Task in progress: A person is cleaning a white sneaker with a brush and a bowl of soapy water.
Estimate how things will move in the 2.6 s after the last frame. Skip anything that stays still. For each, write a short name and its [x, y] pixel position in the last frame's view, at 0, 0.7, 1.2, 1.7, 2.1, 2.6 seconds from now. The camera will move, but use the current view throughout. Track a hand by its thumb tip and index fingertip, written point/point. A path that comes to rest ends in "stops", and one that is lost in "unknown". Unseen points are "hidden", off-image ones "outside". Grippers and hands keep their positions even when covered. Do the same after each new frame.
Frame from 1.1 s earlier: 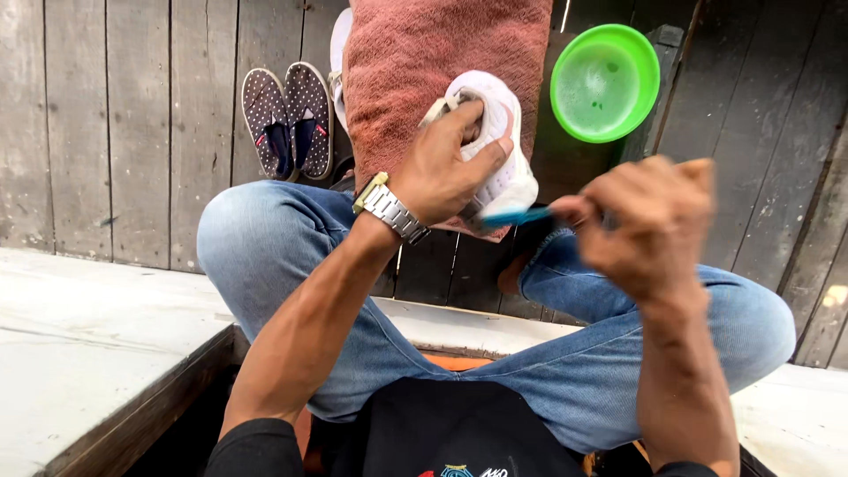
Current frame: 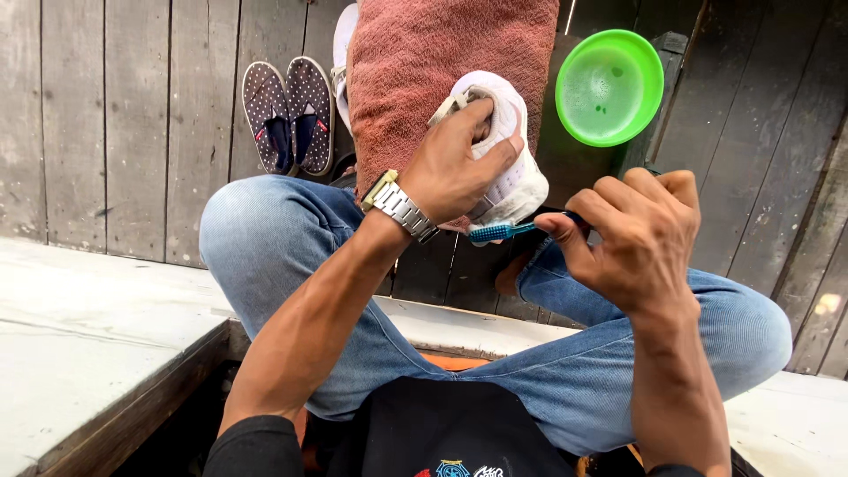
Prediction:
white sneaker: [498, 152] [498, 150] [496, 132] [475, 94] [479, 90] [495, 95]
blue toothbrush: [523, 228] [547, 208] [634, 197] [627, 133] [604, 134] [563, 127]
left hand: [520, 137]/[498, 143] [516, 135]/[508, 134] [496, 102]/[490, 98] [459, 98]/[459, 100] [499, 100]/[481, 82] [506, 106]/[504, 102]
right hand: [533, 210]/[582, 222] [573, 177]/[612, 204] [678, 194]/[670, 224] [651, 170]/[614, 188] [625, 174]/[598, 183] [574, 169]/[567, 176]

